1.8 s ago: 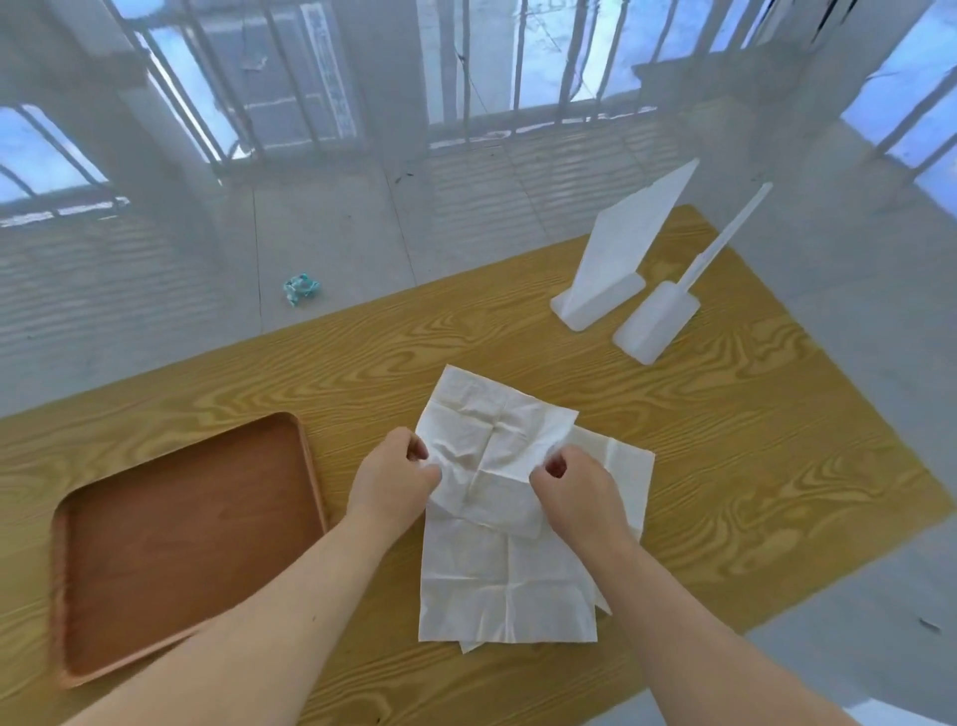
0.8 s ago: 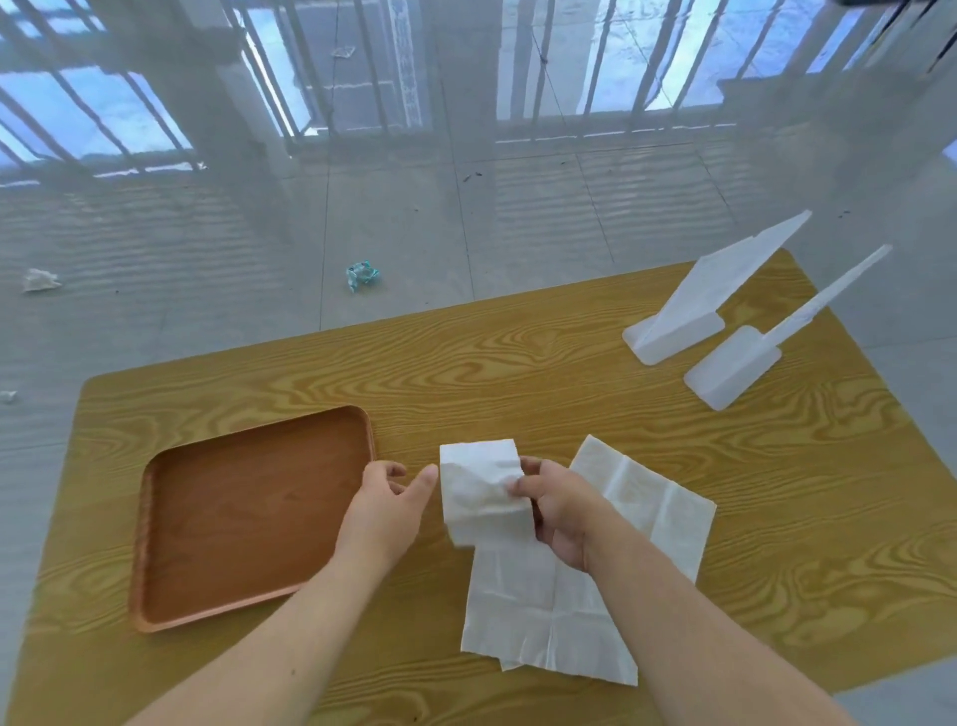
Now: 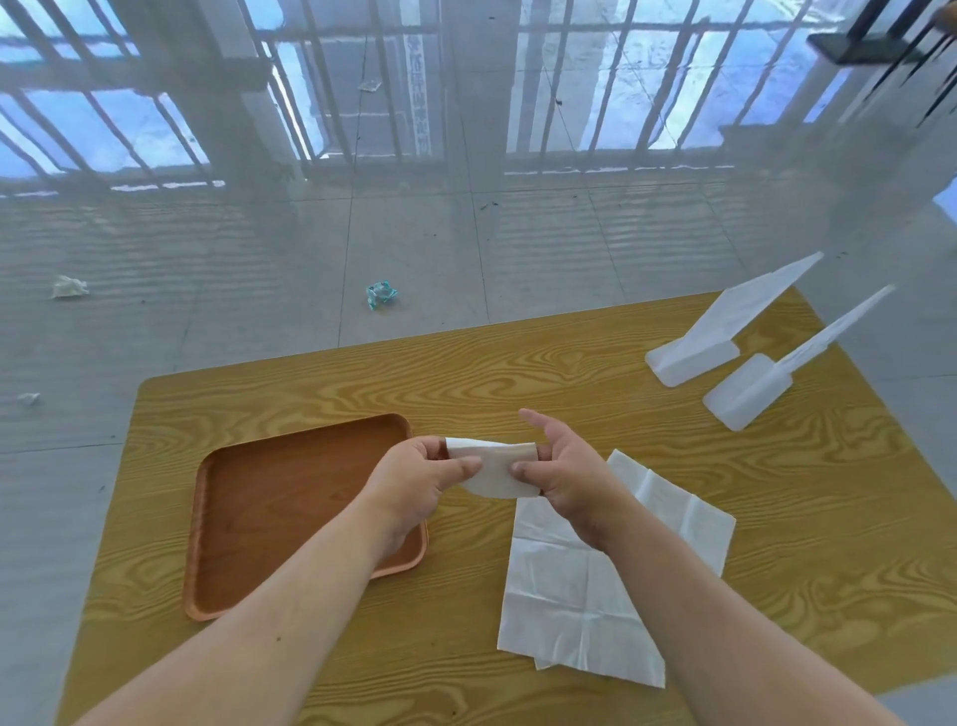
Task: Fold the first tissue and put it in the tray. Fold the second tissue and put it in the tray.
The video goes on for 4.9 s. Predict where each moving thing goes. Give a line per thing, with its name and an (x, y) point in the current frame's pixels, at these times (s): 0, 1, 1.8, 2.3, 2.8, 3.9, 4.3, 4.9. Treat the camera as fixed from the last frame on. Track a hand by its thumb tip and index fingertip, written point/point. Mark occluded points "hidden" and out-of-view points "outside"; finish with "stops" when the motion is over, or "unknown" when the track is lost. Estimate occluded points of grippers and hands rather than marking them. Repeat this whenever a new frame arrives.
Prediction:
white paper tissue: (493, 467) (492, 471) (477, 476) (330, 498) (299, 506) (305, 512) stops
white paper tissue: (580, 591) (580, 591) (580, 591) (580, 591) (580, 591) (559, 550) (545, 549) (550, 526)
left hand: (480, 462)/(478, 460) (476, 460)/(479, 469) (446, 471)/(441, 441) (284, 493)/(281, 516) (364, 536)/(344, 496) (514, 529)/(481, 505) (486, 532)/(487, 540) (560, 523)/(548, 534)
right hand: (513, 471)/(518, 415) (518, 466)/(513, 468) (501, 448)/(492, 436) (354, 492)/(352, 498) (434, 502)/(439, 517) (622, 530)/(632, 525) (604, 544)/(595, 547) (572, 533)/(560, 539)

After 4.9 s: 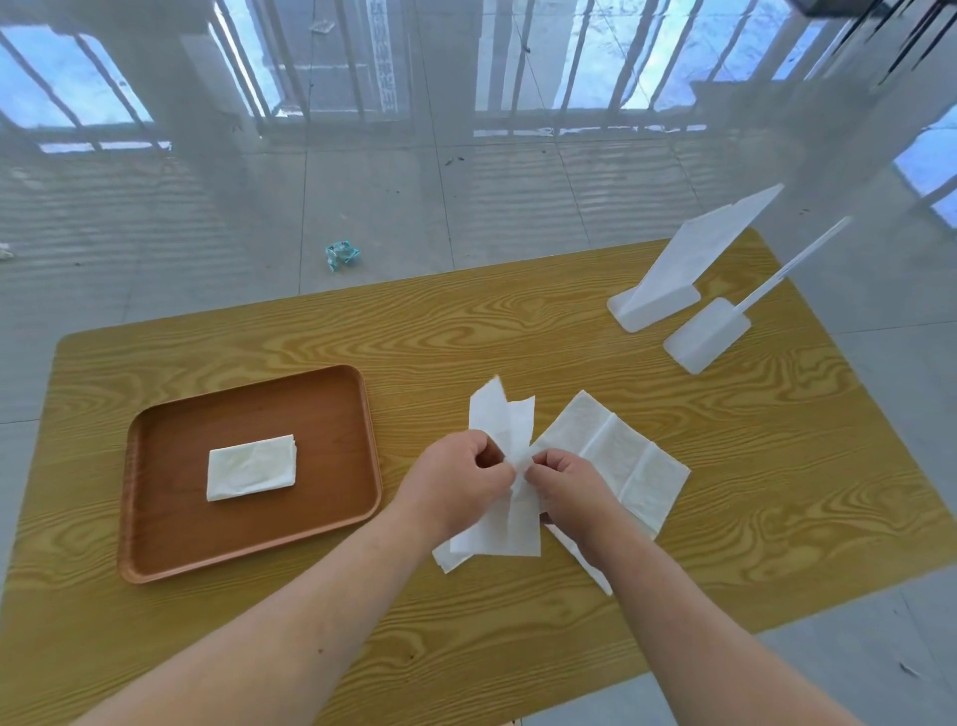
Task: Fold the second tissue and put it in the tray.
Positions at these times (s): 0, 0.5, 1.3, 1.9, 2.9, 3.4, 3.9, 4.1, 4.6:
white paper tissue: (505, 467) (490, 472) (450, 450) (436, 424) (442, 441) (443, 450) (389, 454) (306, 471) (241, 461)
left hand: (515, 462)/(503, 474) (451, 452)/(441, 470) (437, 427)/(448, 428) (428, 419)/(417, 386) (415, 432)/(415, 440) (386, 425)/(416, 430) (366, 464)/(361, 457) (274, 466)/(275, 485) (230, 465)/(194, 449)
right hand: (530, 474)/(517, 481) (513, 473)/(498, 467) (522, 412)/(505, 448) (466, 431)/(462, 385) (465, 432)/(449, 427) (475, 436)/(454, 430) (415, 462)/(404, 454) (346, 468)/(342, 478) (310, 434)/(329, 454)

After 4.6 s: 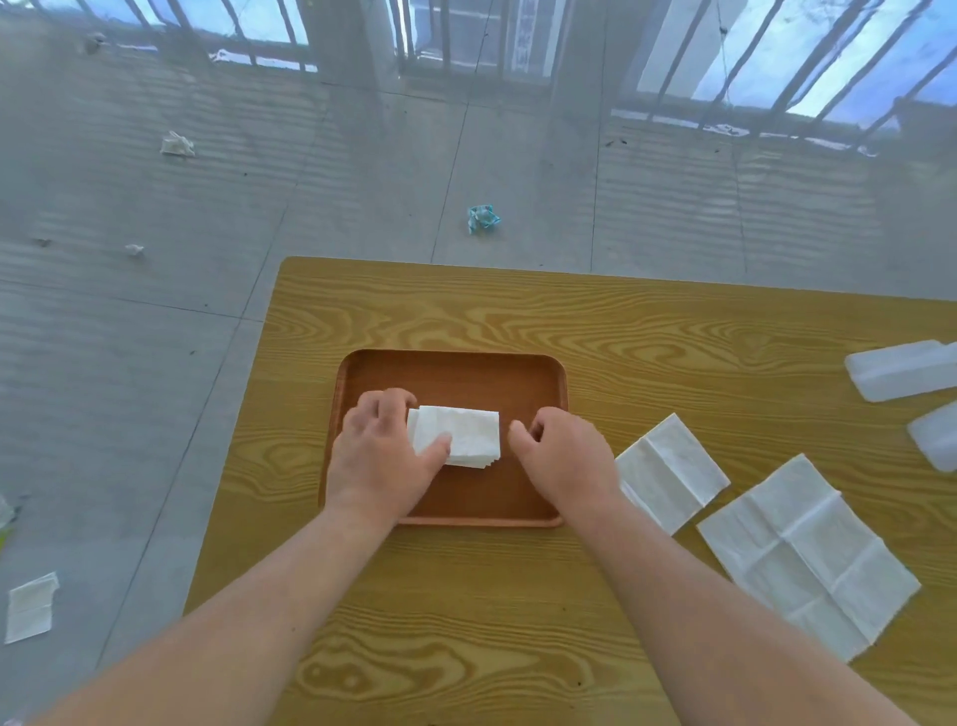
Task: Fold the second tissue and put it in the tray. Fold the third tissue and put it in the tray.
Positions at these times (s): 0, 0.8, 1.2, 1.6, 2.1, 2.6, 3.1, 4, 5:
white paper tissue: (667, 476) (675, 521) (700, 518) (701, 496) (717, 502) (702, 506) (707, 511) (698, 471) (485, 441)
left hand: (444, 436)/(408, 408) (637, 508)/(601, 481) (654, 502)/(641, 498) (695, 454)/(676, 429) (690, 482)/(649, 416) (660, 481)/(680, 450) (671, 469)/(666, 469) (667, 451)/(680, 462) (456, 420)/(449, 448)
right hand: (521, 425)/(539, 453) (683, 538)/(693, 528) (701, 536)/(721, 519) (726, 498)/(734, 470) (724, 497)/(742, 437) (722, 508)/(718, 491) (730, 494)/(726, 483) (726, 481)/(705, 467) (528, 443)/(527, 448)

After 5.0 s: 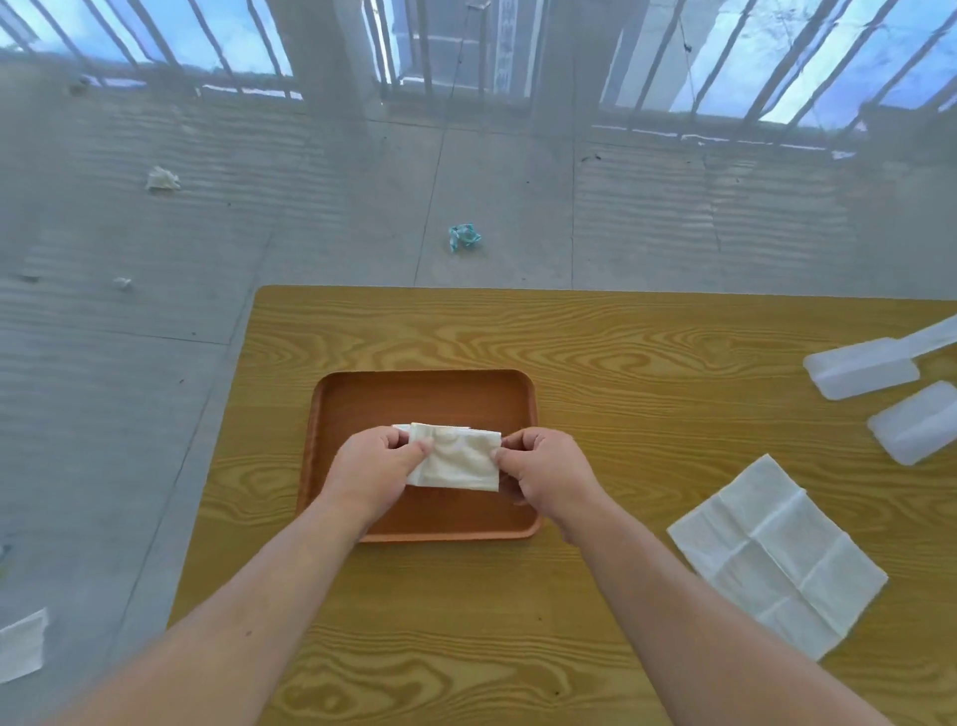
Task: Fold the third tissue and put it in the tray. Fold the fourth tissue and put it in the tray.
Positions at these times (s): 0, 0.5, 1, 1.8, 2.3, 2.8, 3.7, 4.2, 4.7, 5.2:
white paper tissue: (801, 540) (801, 540) (678, 488) (637, 467) (635, 463) (640, 462) (653, 484) (639, 475) (659, 487) (654, 492)
white paper tissue: (752, 578) (752, 578) (753, 591) (672, 563) (669, 586) (658, 581) (720, 602) stops
left hand: (425, 437)/(419, 465) (497, 479)/(476, 429) (645, 560)/(642, 502) (631, 546)/(610, 495) (620, 517)/(597, 487) (633, 506)/(600, 508) (632, 498)/(615, 498) (659, 472)/(601, 406) (651, 497)/(649, 482) (651, 453)/(660, 457)
right hand: (496, 457)/(494, 462) (596, 481)/(612, 459) (668, 554)/(647, 520) (720, 566)/(731, 508) (727, 590)/(712, 557) (669, 547)/(656, 533) (687, 537)/(694, 518) (673, 491)/(690, 439) (697, 491)/(695, 434) (693, 482)/(669, 470)

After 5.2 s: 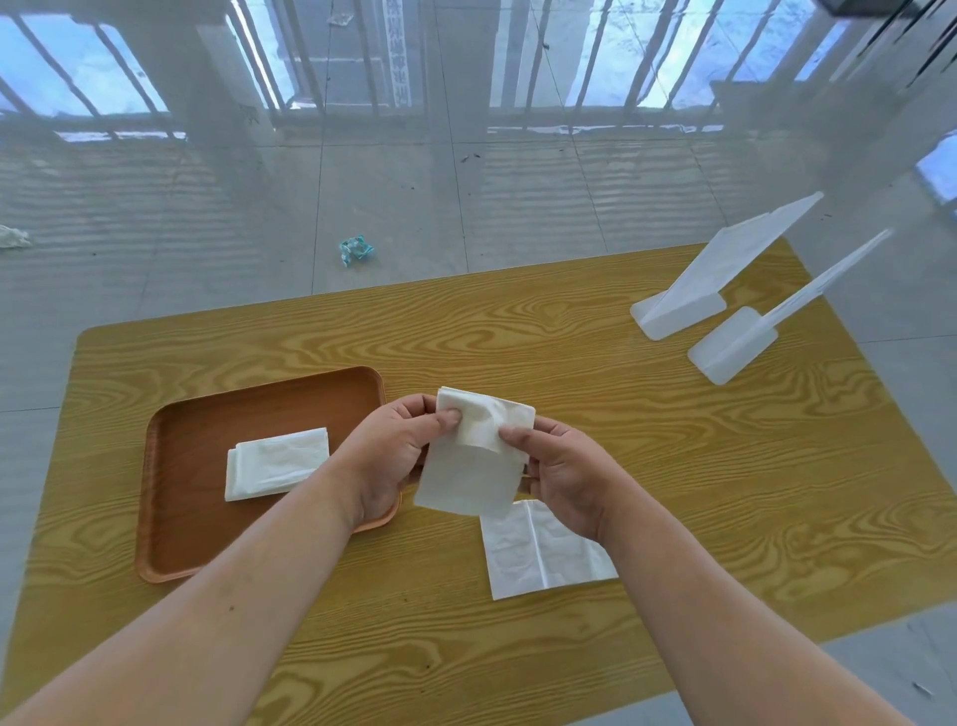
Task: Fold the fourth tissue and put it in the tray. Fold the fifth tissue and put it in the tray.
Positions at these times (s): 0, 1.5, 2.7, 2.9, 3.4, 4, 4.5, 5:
white paper tissue: (476, 452) (281, 462) stops
white paper tissue: (553, 548) (553, 548) (455, 481) (459, 498) (460, 493) (482, 475) (454, 494) (431, 484)
left hand: (459, 415)/(465, 417) (250, 470)/(187, 422) (502, 524)/(496, 496) (476, 532)/(469, 490) (463, 533)/(448, 494) (468, 474)/(467, 471) (415, 462)/(446, 474) (412, 475)/(424, 462)
right hand: (497, 433)/(482, 428) (306, 437)/(326, 409) (524, 512)/(518, 481) (519, 518)/(510, 492) (494, 538)/(497, 536) (496, 467)/(484, 454) (496, 486)/(470, 477) (468, 462)/(446, 465)

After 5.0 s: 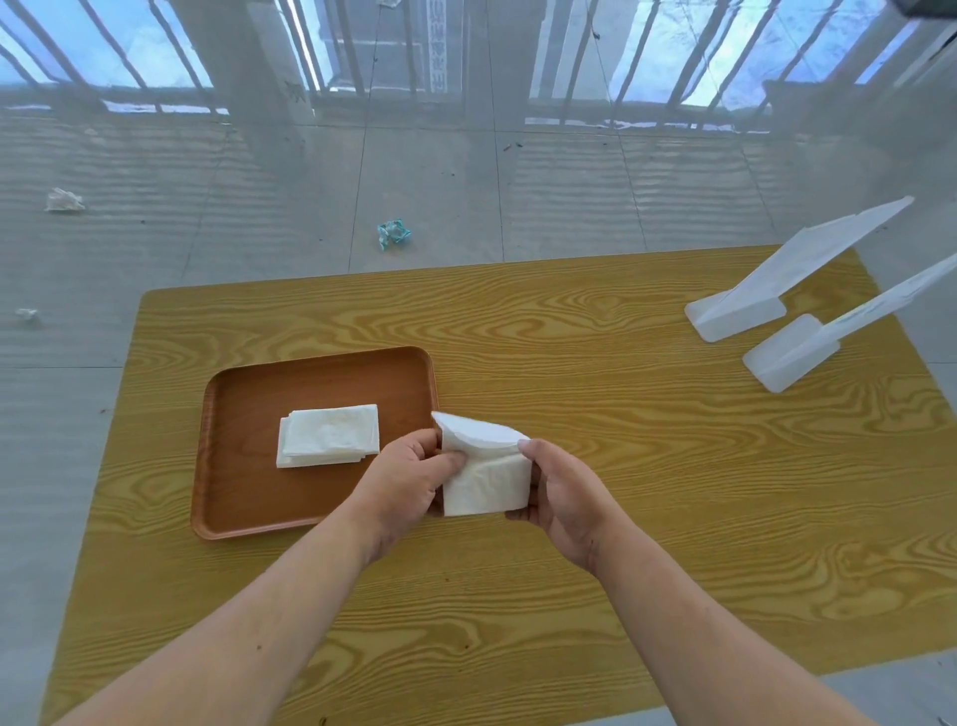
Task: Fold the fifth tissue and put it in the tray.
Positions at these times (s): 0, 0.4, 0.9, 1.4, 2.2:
white paper tissue: (484, 467) (446, 457) (434, 463) (317, 436) (297, 430)
left hand: (465, 457)/(477, 445) (436, 450)/(445, 447) (418, 441)/(428, 444) (313, 428)/(288, 408) (312, 489)/(300, 432)
right hand: (521, 448)/(496, 450) (470, 438)/(456, 432) (483, 444)/(452, 444) (378, 441)/(385, 418) (328, 492)/(333, 439)

